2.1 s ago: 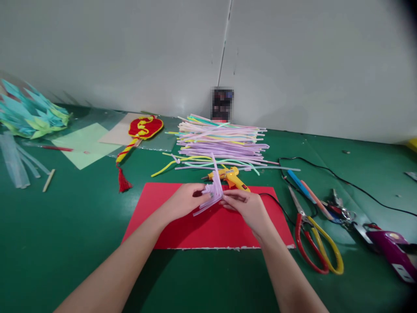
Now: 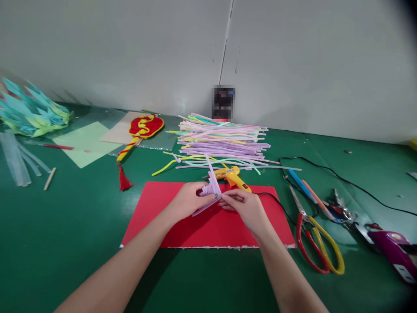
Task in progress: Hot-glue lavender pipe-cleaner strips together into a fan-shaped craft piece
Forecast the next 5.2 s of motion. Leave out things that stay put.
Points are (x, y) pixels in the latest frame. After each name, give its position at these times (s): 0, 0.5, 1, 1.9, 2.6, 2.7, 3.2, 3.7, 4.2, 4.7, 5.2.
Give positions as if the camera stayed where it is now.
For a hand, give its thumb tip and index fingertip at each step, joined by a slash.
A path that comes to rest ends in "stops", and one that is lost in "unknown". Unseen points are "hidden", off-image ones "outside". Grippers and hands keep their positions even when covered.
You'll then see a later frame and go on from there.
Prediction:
left hand: (217, 195)/(211, 198) (217, 195)/(210, 199) (217, 195)/(211, 199) (218, 196)/(213, 198) (218, 196)/(213, 199) (218, 195)/(213, 198) (216, 194)/(213, 196) (213, 189)/(213, 188) (215, 192)/(213, 194) (215, 193)/(213, 197) (214, 190)/(212, 193)

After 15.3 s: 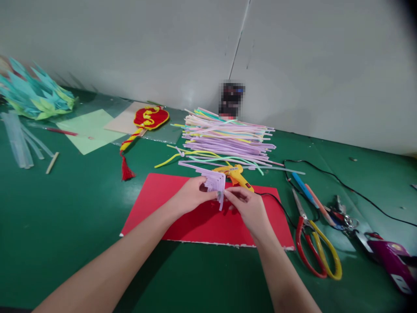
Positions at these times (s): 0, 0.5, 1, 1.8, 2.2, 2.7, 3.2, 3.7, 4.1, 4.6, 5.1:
lavender pipe-cleaner fan piece: (216, 183) (220, 191) (219, 187) (216, 186) (215, 186) (215, 186) (215, 186) (215, 186) (215, 186) (215, 188) (218, 202)
left hand: (219, 192)/(218, 190) (221, 204)/(220, 200) (221, 192)/(222, 192) (220, 190)/(221, 187) (220, 190)/(220, 188) (220, 190)/(219, 188) (220, 191)/(220, 188) (220, 191)/(220, 189) (220, 192)/(219, 191) (220, 191)/(220, 189) (222, 210)/(226, 208)
right hand: (227, 191)/(224, 191) (234, 187)/(231, 186) (233, 187)/(230, 188) (230, 189)/(228, 189) (229, 189)/(227, 189) (229, 190)/(227, 190) (228, 190)/(227, 191) stops

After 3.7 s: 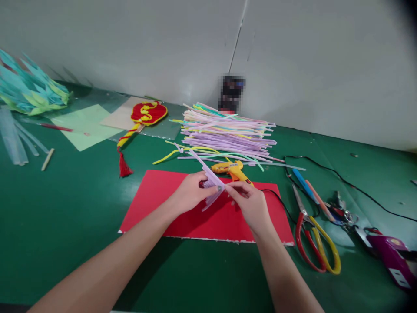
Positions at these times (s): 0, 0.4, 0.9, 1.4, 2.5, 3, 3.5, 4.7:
lavender pipe-cleaner fan piece: (214, 183) (215, 183) (214, 185) (218, 198) (218, 194) stops
left hand: (219, 188)/(219, 186) (220, 188)/(219, 187) (219, 187)/(220, 185) (222, 207)/(225, 204) (220, 186)/(221, 186) stops

